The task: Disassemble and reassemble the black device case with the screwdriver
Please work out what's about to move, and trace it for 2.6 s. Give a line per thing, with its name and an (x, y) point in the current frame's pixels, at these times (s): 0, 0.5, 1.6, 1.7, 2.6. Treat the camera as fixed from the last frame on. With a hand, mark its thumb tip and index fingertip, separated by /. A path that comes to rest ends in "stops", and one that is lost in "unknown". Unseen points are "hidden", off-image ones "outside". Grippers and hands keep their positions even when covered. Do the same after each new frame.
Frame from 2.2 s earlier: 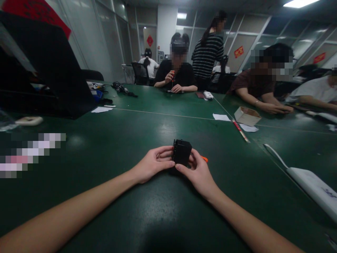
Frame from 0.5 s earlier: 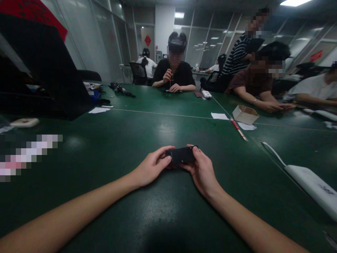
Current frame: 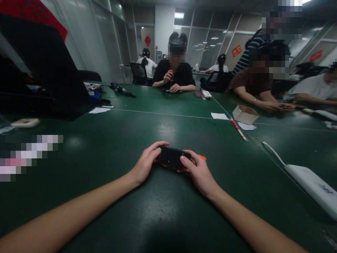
left hand: (161, 148)/(169, 145) (169, 153)/(169, 147) (175, 167)/(182, 167) (175, 167)/(183, 168) (181, 186)/(182, 167)
right hand: (180, 156)/(178, 153) (170, 170)/(176, 165) (174, 165)/(174, 177) (175, 164)/(173, 177) (172, 172)/(172, 177)

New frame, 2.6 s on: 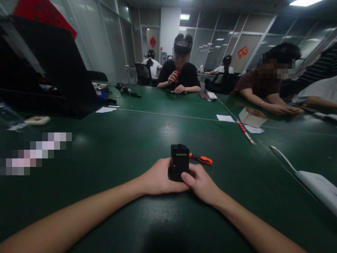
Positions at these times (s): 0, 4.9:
black device case with green circuit board: (179, 161) (165, 145)
flat black case cover: (181, 163) (166, 146)
left hand: (188, 188)/(189, 170) (173, 160)/(173, 155)
right hand: (179, 174)/(178, 179) (211, 152)/(210, 133)

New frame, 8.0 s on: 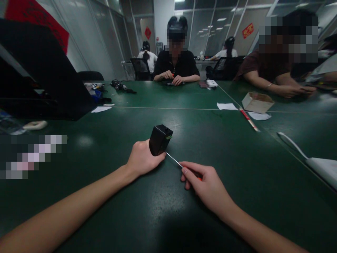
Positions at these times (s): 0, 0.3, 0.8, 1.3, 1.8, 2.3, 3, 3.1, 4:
left hand: (164, 152)/(157, 150) (164, 153)/(157, 152) (165, 153)/(158, 152) (166, 154)/(158, 153) (166, 154)/(159, 152) (166, 153)/(159, 151) (166, 149)/(158, 153) (166, 149)/(158, 153) (165, 151)/(163, 135)

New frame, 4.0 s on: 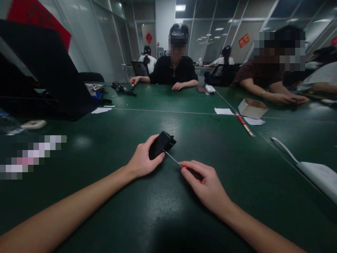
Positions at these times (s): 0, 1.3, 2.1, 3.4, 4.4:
black device case with green circuit board: (161, 145) (163, 146) (160, 142) (163, 157) (163, 157)
orange and black screwdriver: (192, 174) (191, 173) (185, 170) (213, 145) (207, 149)
left hand: (164, 154)/(163, 138) (163, 154)/(162, 136) (162, 150)/(158, 131) (166, 160)/(166, 150) (166, 159)/(166, 150)
right hand: (182, 169)/(176, 166) (182, 167)/(175, 165) (178, 170)/(177, 163) (218, 140)/(220, 136) (211, 143)/(212, 140)

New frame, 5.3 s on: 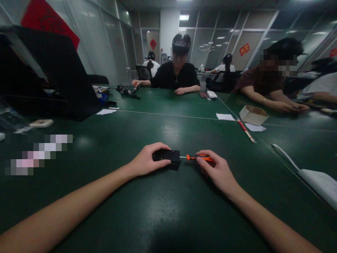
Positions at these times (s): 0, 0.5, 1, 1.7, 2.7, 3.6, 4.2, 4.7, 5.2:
black device case with green circuit board: (167, 159) (169, 164) (169, 165) (167, 163) (161, 160) (179, 156) (180, 148) (181, 150) (180, 152)
flat black case cover: (167, 155) (169, 161) (169, 162) (164, 147) (155, 137) (164, 149) (165, 149) (167, 149) (168, 152)
left hand: (170, 162)/(171, 151) (172, 169)/(174, 157) (172, 171)/(175, 157) (168, 152)/(170, 145) (153, 131)/(163, 138) (165, 146)/(174, 147) (167, 160)/(174, 149) (167, 160)/(176, 149) (167, 160)/(177, 152)
right hand: (197, 158)/(196, 156) (194, 164)/(189, 159) (192, 164)/(186, 159) (194, 161)/(192, 159) (167, 178)/(170, 157) (185, 147)/(171, 147) (185, 149)/(181, 138) (183, 151)/(187, 137) (180, 154)/(185, 139)

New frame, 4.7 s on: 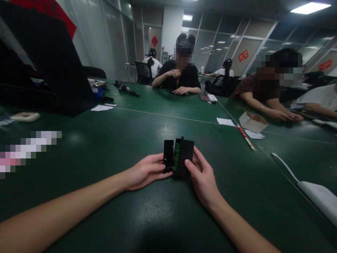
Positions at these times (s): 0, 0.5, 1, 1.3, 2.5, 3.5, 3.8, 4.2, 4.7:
black device case with green circuit board: (183, 157) (182, 159) (181, 159) (180, 158) (181, 170) (177, 167) (177, 168) (170, 170) (168, 169)
flat black case cover: (168, 155) (169, 158) (170, 157) (172, 157) (182, 170) (178, 168) (179, 170) (170, 169) (168, 168)
left hand: (168, 167)/(178, 156) (168, 168)/(179, 159) (171, 169)/(177, 154) (172, 170)/(176, 150) (175, 179)/(179, 153) (174, 190)/(179, 161) (171, 187)/(179, 159) (174, 174)/(175, 161) (173, 167)/(169, 152)
right hand: (186, 159)/(189, 142) (183, 162)/(188, 145) (182, 163)/(187, 145) (180, 165)/(187, 145) (181, 164)/(176, 155) (191, 156)/(183, 159) (191, 156)/(184, 161) (181, 163)/(182, 175) (181, 160)/(179, 173)

